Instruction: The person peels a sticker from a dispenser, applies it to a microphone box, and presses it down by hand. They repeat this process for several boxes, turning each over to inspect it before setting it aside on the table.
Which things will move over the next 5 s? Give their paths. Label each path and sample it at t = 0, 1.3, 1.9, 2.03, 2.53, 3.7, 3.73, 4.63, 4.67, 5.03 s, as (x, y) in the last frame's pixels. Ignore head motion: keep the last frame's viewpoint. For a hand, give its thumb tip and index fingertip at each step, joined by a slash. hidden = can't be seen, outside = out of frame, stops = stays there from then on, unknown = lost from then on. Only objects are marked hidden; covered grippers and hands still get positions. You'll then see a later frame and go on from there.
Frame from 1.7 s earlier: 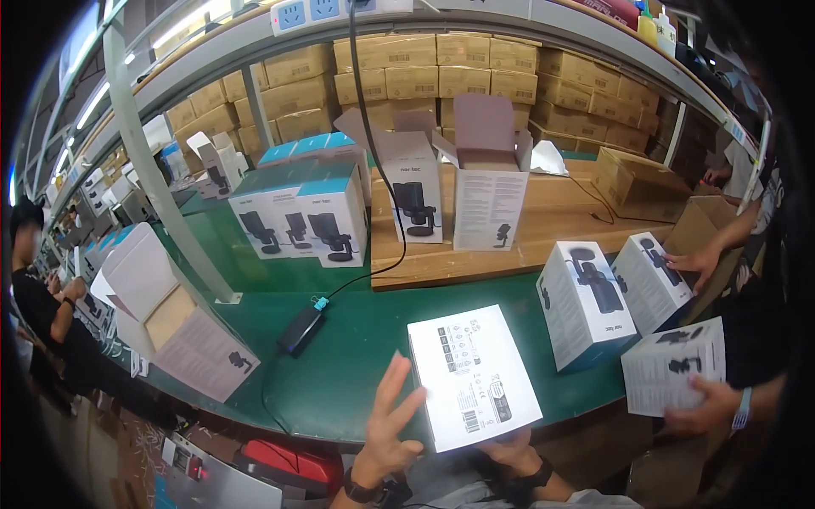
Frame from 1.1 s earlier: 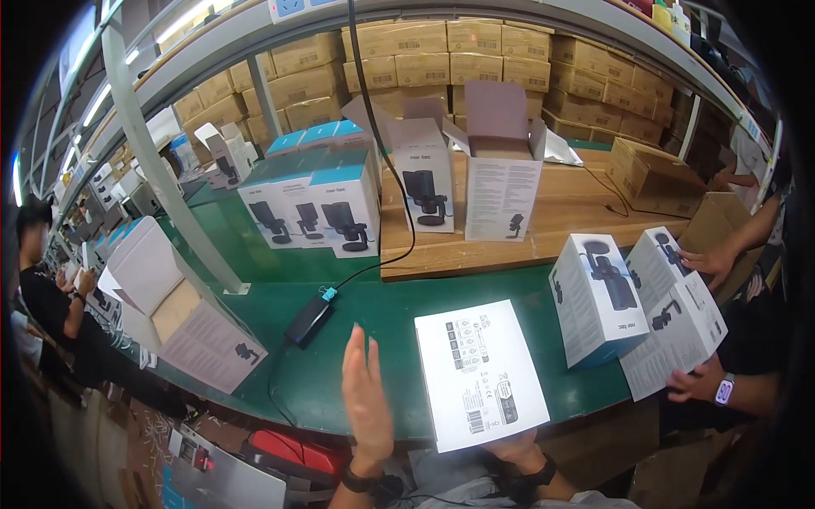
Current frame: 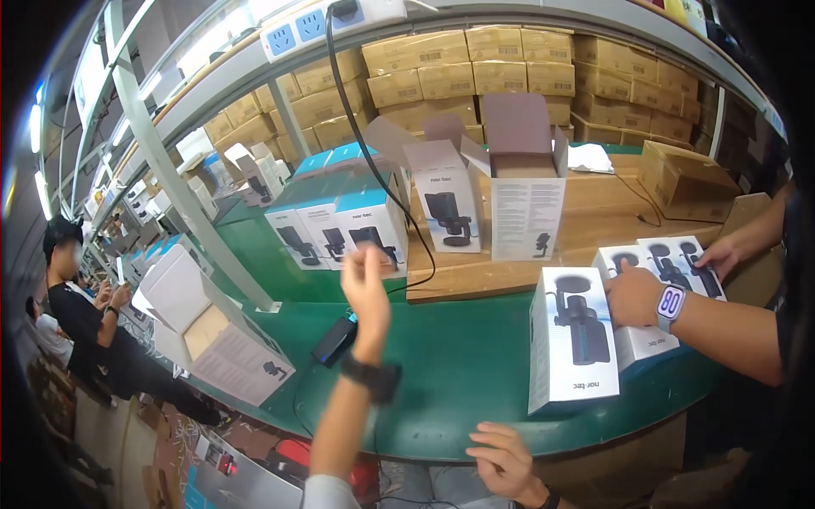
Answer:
white and teal microphone box: (374, 229) (333, 471) (235, 468) (242, 479) (377, 490) (339, 494) (355, 486) (568, 335) stops
white and teal microphone box: (331, 234) (331, 234) (331, 234) (331, 234) (331, 234) (331, 234) (331, 234) (331, 234) (331, 234) (373, 228)
left hand: (383, 253)/(377, 251) outside/(333, 494) outside/(336, 504) outside/(335, 494) outside/(350, 484) outside/(337, 504) outside/(354, 500) (441, 279)/(445, 276) (411, 252)/(414, 255) (384, 213)/(338, 195)
right hand: (480, 458)/(470, 452) (385, 501)/(360, 486) (281, 500)/(238, 505) (292, 506)/outside outside/(337, 495) outside/(299, 508) outside/(319, 497) (485, 457)/(473, 452) (482, 453)/(470, 452) (487, 433)/(478, 436)

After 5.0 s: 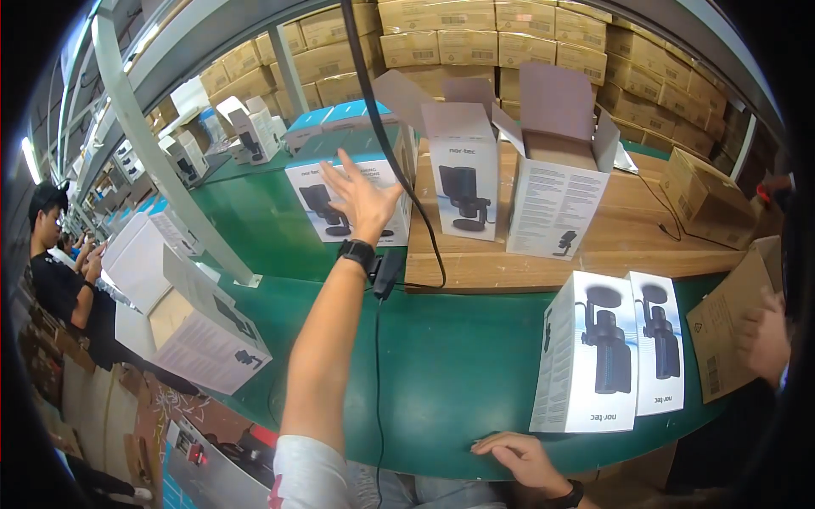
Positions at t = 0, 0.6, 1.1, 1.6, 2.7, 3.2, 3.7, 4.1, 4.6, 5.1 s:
white and teal microphone box: (378, 199) (291, 315) (309, 493) (221, 464) (324, 472) (407, 378) (406, 383) (396, 401) (406, 384) (406, 387)
left hand: (393, 182)/(340, 156) (222, 363)/(178, 326) outside outside outside/(308, 485) (294, 493)/(287, 469) (196, 465)/(193, 462) (199, 462)/(195, 460) (187, 464)/(183, 464) (239, 474)/(235, 474)
right hand: (488, 453)/(477, 454) (441, 470)/(452, 446) outside outside/(217, 508) outside/(260, 499) (435, 381)/(395, 391) (519, 399)/(455, 388) (470, 440)/(441, 402) (469, 414)/(461, 388) (453, 459)/(473, 400)

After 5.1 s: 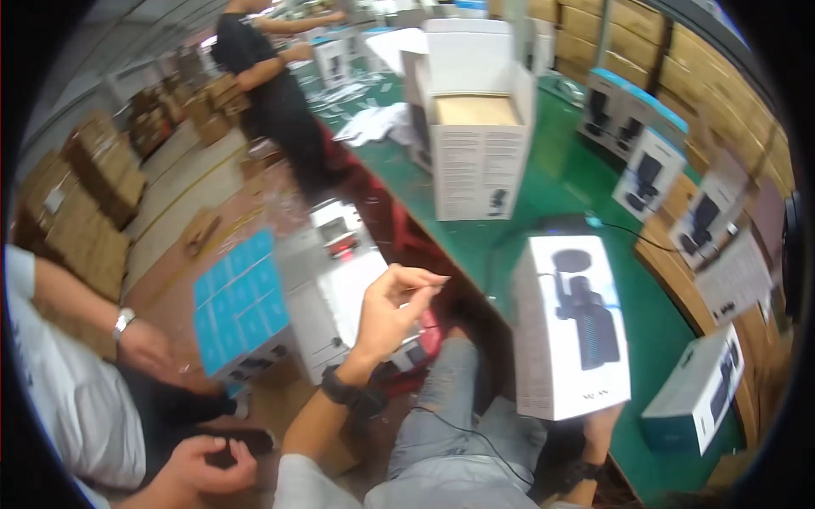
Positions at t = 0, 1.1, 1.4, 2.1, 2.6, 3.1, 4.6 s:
small clear sticker: (447, 279) (504, 255) (516, 256) (519, 264) hidden hidden hidden
left hand: (429, 287)/(427, 284) (495, 263)/(498, 251) (506, 267)/(511, 252) (514, 274)/(518, 258) (514, 288)/(516, 259) (520, 301)/(514, 263) (541, 427)/(530, 362)
right hand: (587, 402)/(616, 371) (587, 405)/(601, 372) (592, 411)/(604, 371) (595, 410)/(601, 371) (594, 414)/(601, 374) (607, 393)/(604, 357) (593, 411)/(594, 368)

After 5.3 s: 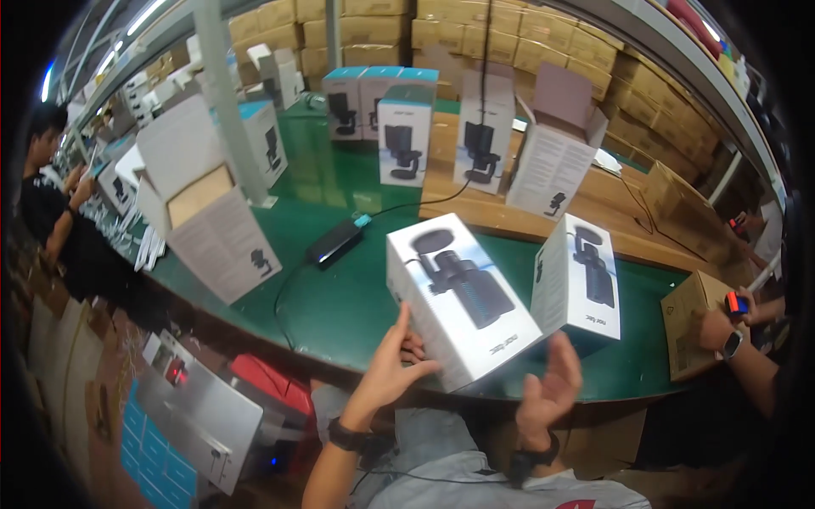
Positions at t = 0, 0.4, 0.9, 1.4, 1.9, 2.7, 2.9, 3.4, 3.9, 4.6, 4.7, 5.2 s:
white and teal microphone box: (461, 300) (543, 290) stops
white and teal microphone box: (405, 137) (405, 137) (403, 137) (311, 247) (290, 370) (390, 308) (398, 309) (406, 312) (409, 311) (398, 315) (397, 315) (388, 318)
small clear sticker: hidden hidden hidden hidden hidden hidden hidden hidden hidden (174, 368) (187, 352) (265, 290)
left hand: (437, 371)/(402, 304) (479, 260)/(480, 243) (421, 133)/(374, 107) (221, 303)/(234, 261) (282, 453)/(305, 410) (177, 390)/(174, 382) (177, 383)/(175, 374) (177, 381)/(175, 377) (176, 379)/(174, 375) (175, 374)/(170, 369) (185, 357)/(182, 349) (263, 299)/(262, 287)
right hand: (524, 382)/(549, 353) (474, 398)/(474, 386) (474, 354)/(479, 335) (440, 376)/(438, 334) (372, 421)/(347, 385) (432, 376)/(444, 334) (436, 373)/(453, 333) (448, 379)/(461, 348) (449, 379)/(463, 347) unknown

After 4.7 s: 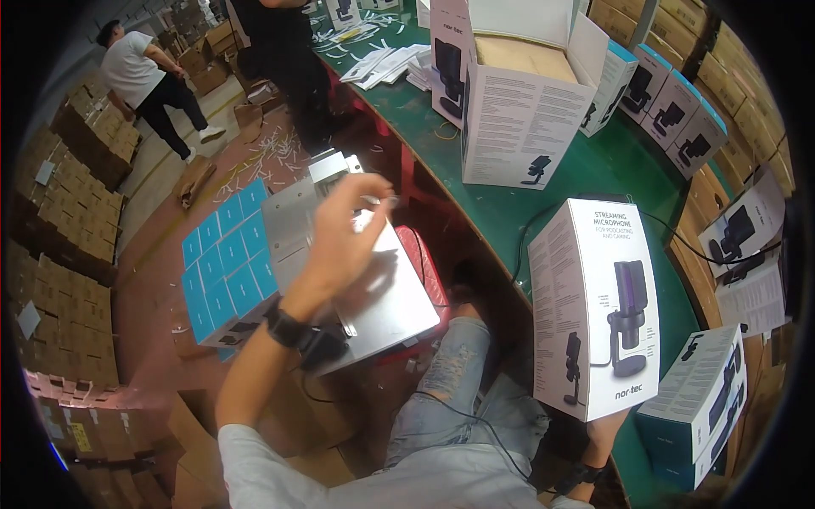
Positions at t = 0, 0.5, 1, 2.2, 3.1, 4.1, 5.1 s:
small clear sticker: (392, 201) (529, 200) (549, 212) hidden hidden hidden hidden
left hand: (385, 204)/(387, 193) (522, 207)/(525, 194) (537, 223)/(543, 207) (352, 223)/(355, 218) (350, 223)/(359, 217) (361, 224)/(372, 216) (340, 222)/(349, 214)

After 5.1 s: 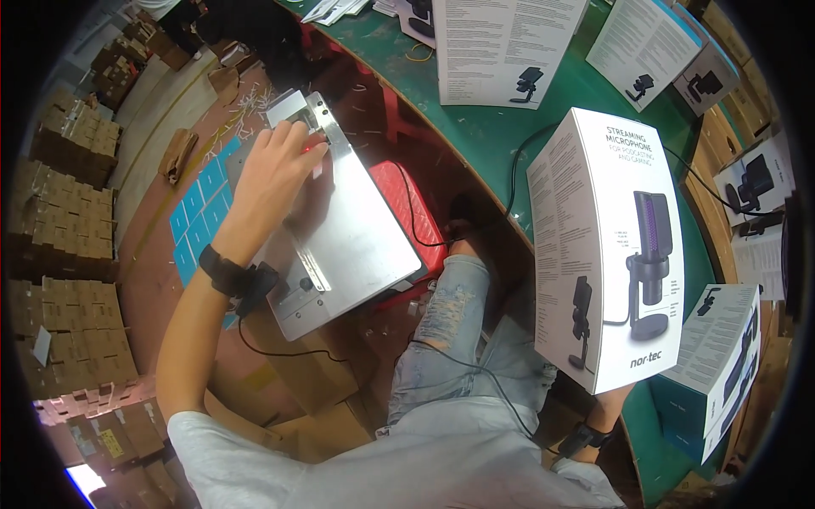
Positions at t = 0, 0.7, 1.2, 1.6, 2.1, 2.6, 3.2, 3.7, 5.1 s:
white and teal microphone box: hidden hidden (599, 255) (606, 251) (613, 247) (622, 248) (631, 247) (717, 309) (726, 415)
white and teal microphone box: (642, 52) (642, 52) (642, 52) (642, 52) (642, 52) (642, 52) (642, 52) (642, 52) (781, 176)
small clear sticker: hidden hidden hidden (546, 374) (548, 356) hidden hidden hidden hidden
left hand: (303, 165)/(312, 154) (300, 161)/(306, 149) (370, 284)/(377, 267) (535, 379)/(533, 365) (540, 357)/(541, 342) (525, 348)/(547, 253) (529, 355)/(522, 249) (612, 354)/(642, 273) unknown

